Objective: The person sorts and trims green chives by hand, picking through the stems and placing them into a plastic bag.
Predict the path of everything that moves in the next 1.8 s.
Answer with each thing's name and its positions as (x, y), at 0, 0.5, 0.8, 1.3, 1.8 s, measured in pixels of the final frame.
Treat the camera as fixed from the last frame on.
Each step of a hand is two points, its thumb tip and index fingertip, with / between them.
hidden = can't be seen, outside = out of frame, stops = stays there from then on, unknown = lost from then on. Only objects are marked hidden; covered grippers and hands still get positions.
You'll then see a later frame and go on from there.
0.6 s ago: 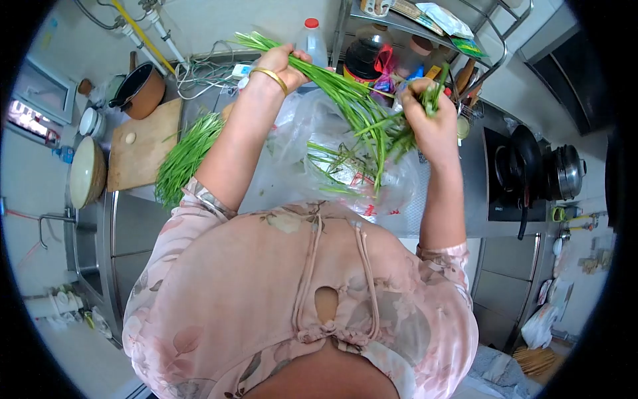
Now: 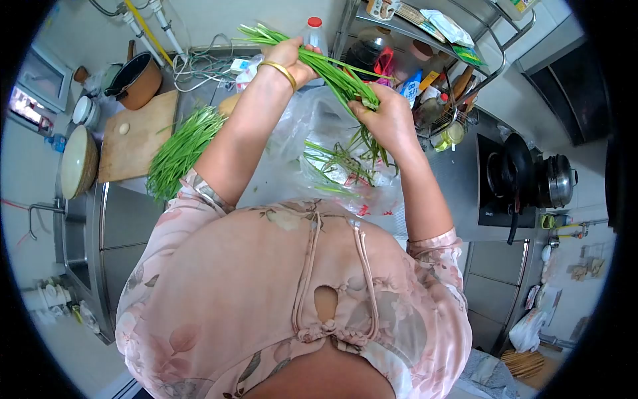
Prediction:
handful of wilted chive trimmings: (371, 136) (379, 147) (384, 151) (418, 175) (376, 138)
left hand: (297, 38)/(304, 44) (308, 39)/(309, 44) (309, 33)/(311, 37) (294, 34)/(296, 36) (323, 37)/(332, 37)
right hand: (355, 105)/(362, 94) (360, 123)/(357, 126) (375, 128)/(371, 128) (412, 151)/(409, 148) (348, 103)/(344, 101)

